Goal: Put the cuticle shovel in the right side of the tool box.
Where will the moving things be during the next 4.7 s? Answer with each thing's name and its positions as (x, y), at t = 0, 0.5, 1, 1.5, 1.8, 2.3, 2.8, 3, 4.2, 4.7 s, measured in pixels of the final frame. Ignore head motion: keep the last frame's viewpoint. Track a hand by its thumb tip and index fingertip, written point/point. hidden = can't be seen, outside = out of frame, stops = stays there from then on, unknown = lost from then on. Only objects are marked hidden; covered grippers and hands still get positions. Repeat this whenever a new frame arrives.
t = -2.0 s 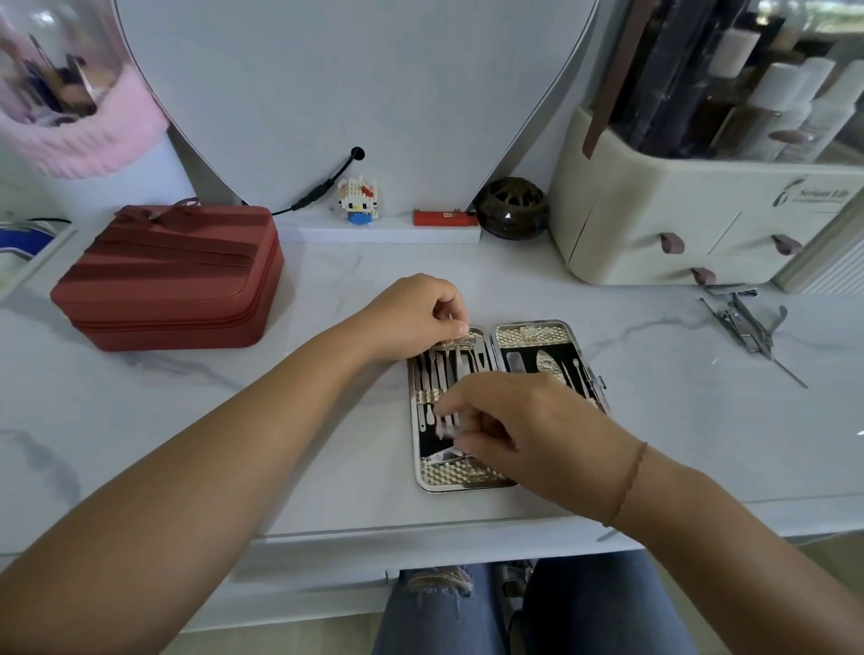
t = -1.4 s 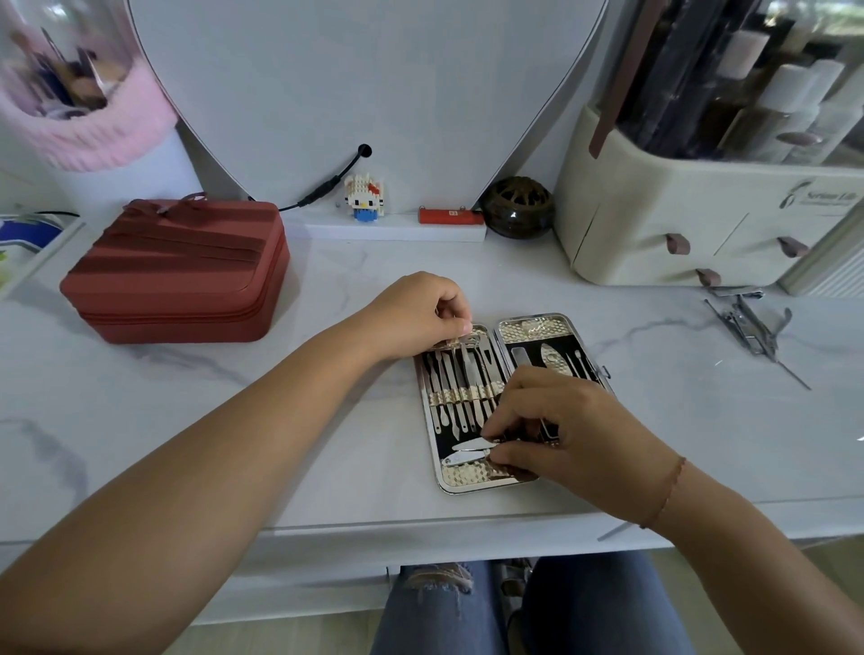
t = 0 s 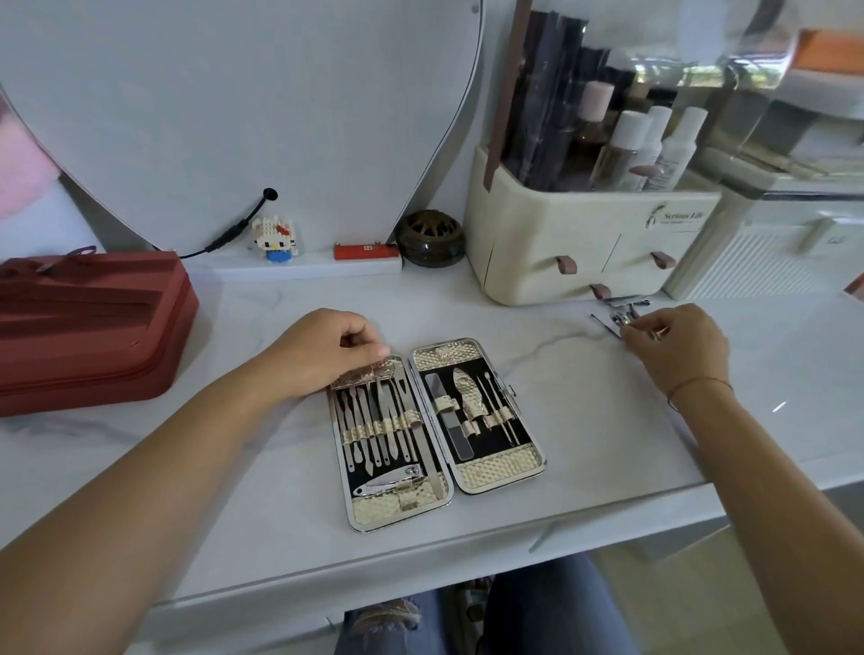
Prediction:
large nail clipper: (630, 319) (500, 339) (409, 432) (423, 445) (420, 495) (426, 475) (436, 492) (453, 548) (365, 506) (347, 510)
left hand: (389, 349)/(385, 357) (453, 333)/(469, 337) (411, 442)/(413, 420) (408, 454)/(417, 450) (429, 448)/(445, 435) (408, 445)/(426, 419) (442, 483)/(443, 431) (457, 527)/(463, 475) (333, 511)/(343, 485) (317, 516)/(321, 492)
right hand: (626, 327)/(628, 329) (488, 355)/(501, 344) (416, 427)/(428, 431) (457, 377)/(452, 384) (391, 377)/(402, 411) (417, 400)/(399, 408) (415, 385)/(398, 388) (358, 426)/(337, 440) (405, 497)/(398, 475) (464, 462)/(452, 451)

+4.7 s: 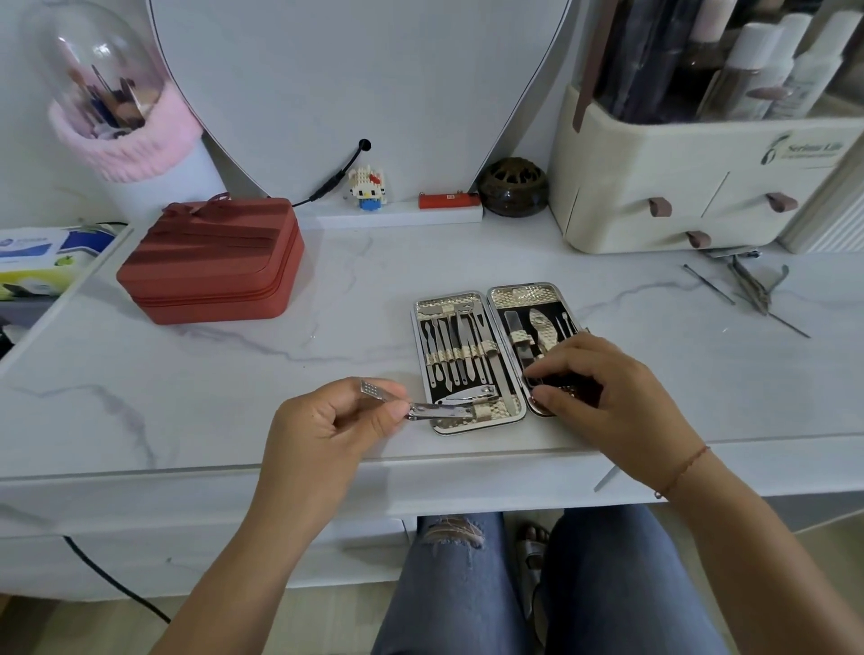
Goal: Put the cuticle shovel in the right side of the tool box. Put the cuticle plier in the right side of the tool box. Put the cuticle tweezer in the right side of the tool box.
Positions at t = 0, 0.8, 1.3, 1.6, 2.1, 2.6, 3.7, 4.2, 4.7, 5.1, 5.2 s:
large nail clipper: (429, 409) (474, 409) (492, 407) (495, 407) (483, 410) stops
thin metal cuticle stick: (709, 284) (709, 284) (709, 284) (709, 284) (709, 284) (692, 274) (581, 329) (589, 362) stops
metal cuticle nipper: (759, 289) (759, 289) (759, 289) (759, 289) (759, 289) (759, 289) (759, 289) (759, 289) (764, 288) (720, 301) (694, 306)
left hand: (405, 408)/(408, 392) (452, 407)/(454, 397) (495, 414)/(476, 402) (492, 410)/(478, 400) (465, 301)/(448, 279) (483, 305)/(480, 285) stops
right hand: (535, 389)/(524, 377) (535, 391)/(525, 379) (530, 391)/(524, 381) (518, 400)/(511, 399) (690, 290)/(688, 287) (688, 280)/(703, 295) (561, 300)/(556, 291) (611, 290)/(608, 285) (743, 298)/(753, 280) (726, 320)/(721, 310) (703, 324)/(700, 317)

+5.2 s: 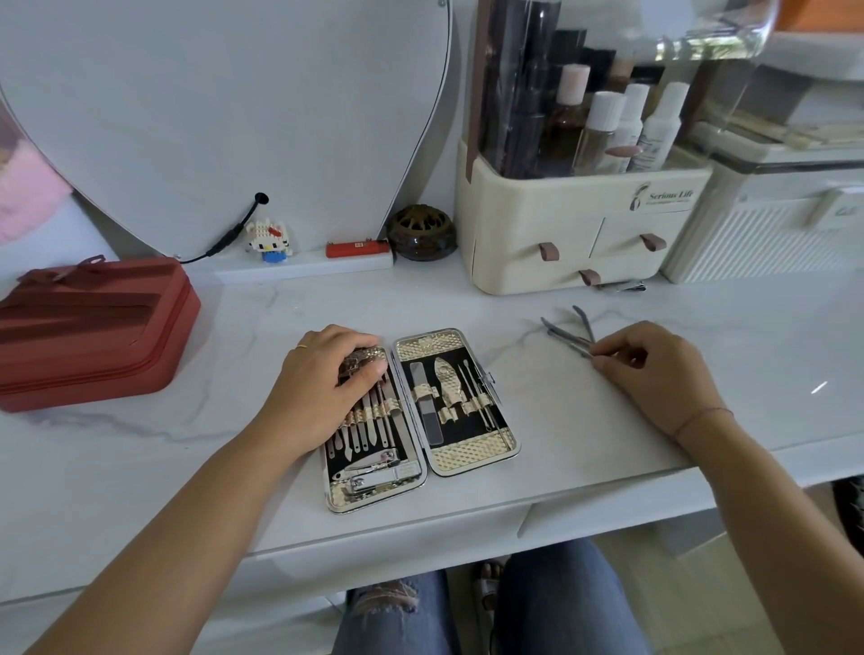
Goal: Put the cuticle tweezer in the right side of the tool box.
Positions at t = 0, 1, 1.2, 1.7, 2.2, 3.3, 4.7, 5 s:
small nail clipper: (624, 286) (600, 305) (596, 304) (454, 315) (431, 335) (448, 315) (458, 335) (454, 332)
metal cuticle nipper: (587, 344) (552, 334) stops
left hand: (381, 356)/(383, 336) (382, 356)/(384, 337) (382, 356)/(384, 337) (427, 295)/(447, 300) (427, 325)/(435, 322) (425, 322)/(423, 305) (406, 333)/(417, 331) (406, 332)/(417, 331)
right hand: (598, 359)/(595, 354) (605, 318)/(610, 295) (595, 306)/(604, 303) (474, 324)/(470, 316) (452, 319)/(444, 321) (495, 278)/(472, 294) (492, 286)/(484, 310) (490, 280)/(482, 305)

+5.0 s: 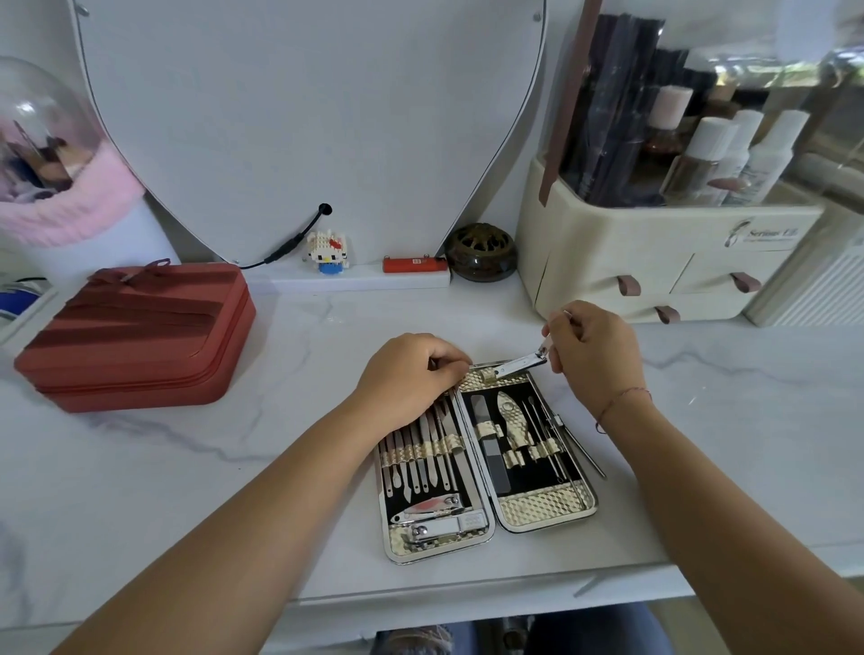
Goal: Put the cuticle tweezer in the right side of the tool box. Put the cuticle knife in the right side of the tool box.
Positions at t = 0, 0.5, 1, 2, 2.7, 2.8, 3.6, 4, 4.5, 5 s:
small nail clipper: (518, 365) (511, 370) (498, 372) (480, 375) (483, 375) (483, 375) (499, 386) stops
slim metal cuticle pusher: (582, 450) (582, 450) (582, 450) (582, 450) (582, 450) (582, 450) (580, 423) (586, 422) (591, 425) (520, 402)
left hand: (466, 360)/(477, 359) (466, 360)/(476, 359) (465, 360)/(476, 360) (467, 361)/(475, 362) (476, 368)/(479, 360) (472, 370)/(479, 363) (473, 377)/(479, 365) (466, 378)/(474, 365) stops
right hand: (563, 312)/(550, 338) (550, 321)/(538, 346) (539, 336)/(516, 350) (490, 340)/(494, 355) (486, 372)/(494, 365) (490, 370)/(495, 366) (587, 425)/(594, 431) (605, 415)/(604, 421) (584, 420)/(598, 436) (510, 399)/(491, 347)

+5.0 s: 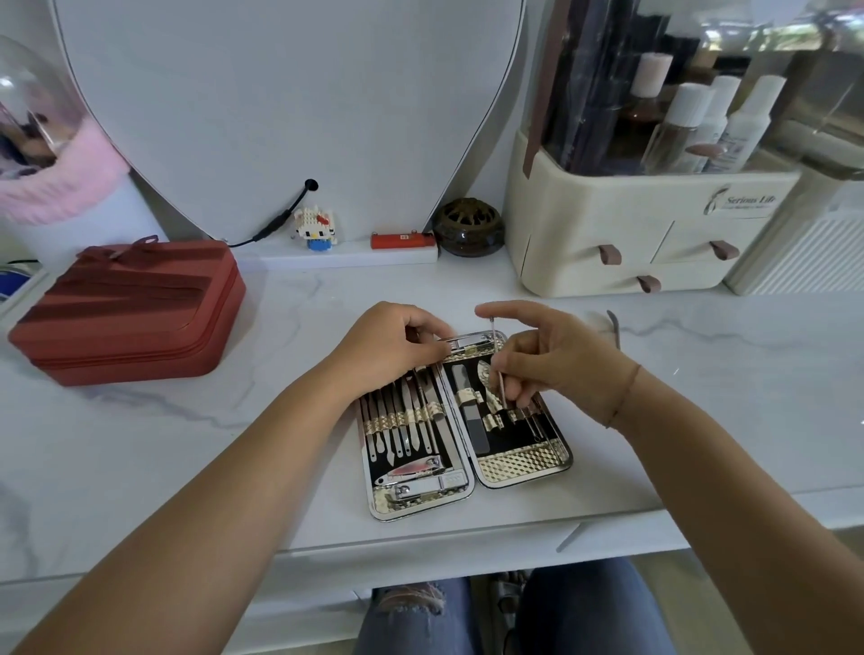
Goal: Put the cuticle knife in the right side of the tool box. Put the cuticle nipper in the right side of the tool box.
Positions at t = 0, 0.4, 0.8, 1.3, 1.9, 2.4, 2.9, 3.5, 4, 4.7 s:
open manicure tool case: (456, 423) (457, 424) (458, 423) (456, 424) (457, 425) (456, 424) (436, 429) (468, 414) (465, 422) (464, 423)
slim metal cuticle pusher: (498, 362) (503, 363) (482, 381) (484, 397) (482, 402) (499, 411) stops
thin metal needle tool: (647, 396) (647, 396) (647, 396) (647, 396) (647, 396) (647, 396) (647, 396) (631, 382) (567, 360) (532, 371)
left hand: (452, 344)/(459, 336) (451, 344)/(459, 334) (451, 345)/(458, 336) (451, 344)/(457, 335) (449, 343)/(455, 335) (455, 346)/(457, 338) (418, 349)/(426, 336) (465, 335)/(482, 326) (466, 343)/(477, 333) (466, 344)/(473, 329)
right hand: (493, 364)/(474, 315) (493, 350)/(485, 312) (469, 366)/(454, 333) (474, 378)/(468, 355) (474, 382)/(458, 352) (545, 330)/(532, 314) (633, 341)/(621, 329) (629, 382)/(640, 396) (560, 365)/(559, 359) (518, 346)/(513, 325)

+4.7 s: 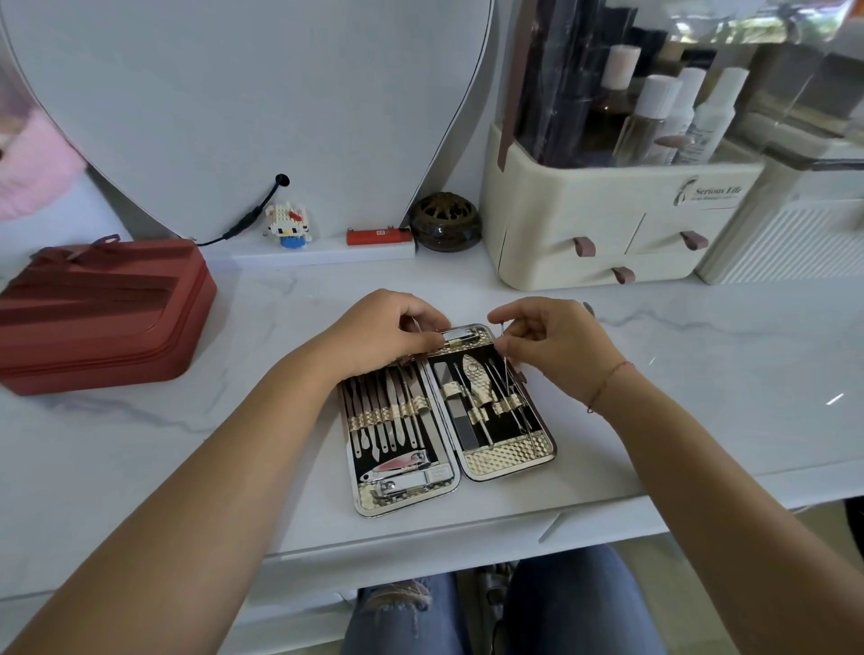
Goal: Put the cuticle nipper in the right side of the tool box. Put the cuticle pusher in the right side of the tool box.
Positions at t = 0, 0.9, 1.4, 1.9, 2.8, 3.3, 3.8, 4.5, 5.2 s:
metal cuticle nipper: (590, 313) (592, 340) (551, 334) (486, 263) (447, 328) (510, 301) (511, 302) (496, 327) (478, 337)
thin metal needle tool: (510, 365) (517, 398) stops
left hand: (444, 339)/(452, 325) (442, 338)/(454, 325) (469, 318)/(468, 292) (463, 285)/(481, 306) (467, 285)/(477, 301) (468, 316)/(461, 326) (486, 371)/(474, 361) (492, 358)/(487, 352) (481, 349)/(476, 347)
right hand: (497, 340)/(491, 319) (576, 348)/(605, 334) (550, 341)/(555, 337) (495, 285)/(493, 281) (451, 348)/(454, 348) (508, 275)/(496, 297) (531, 282)/(519, 300) (504, 288)/(496, 320) (475, 321)/(482, 327)

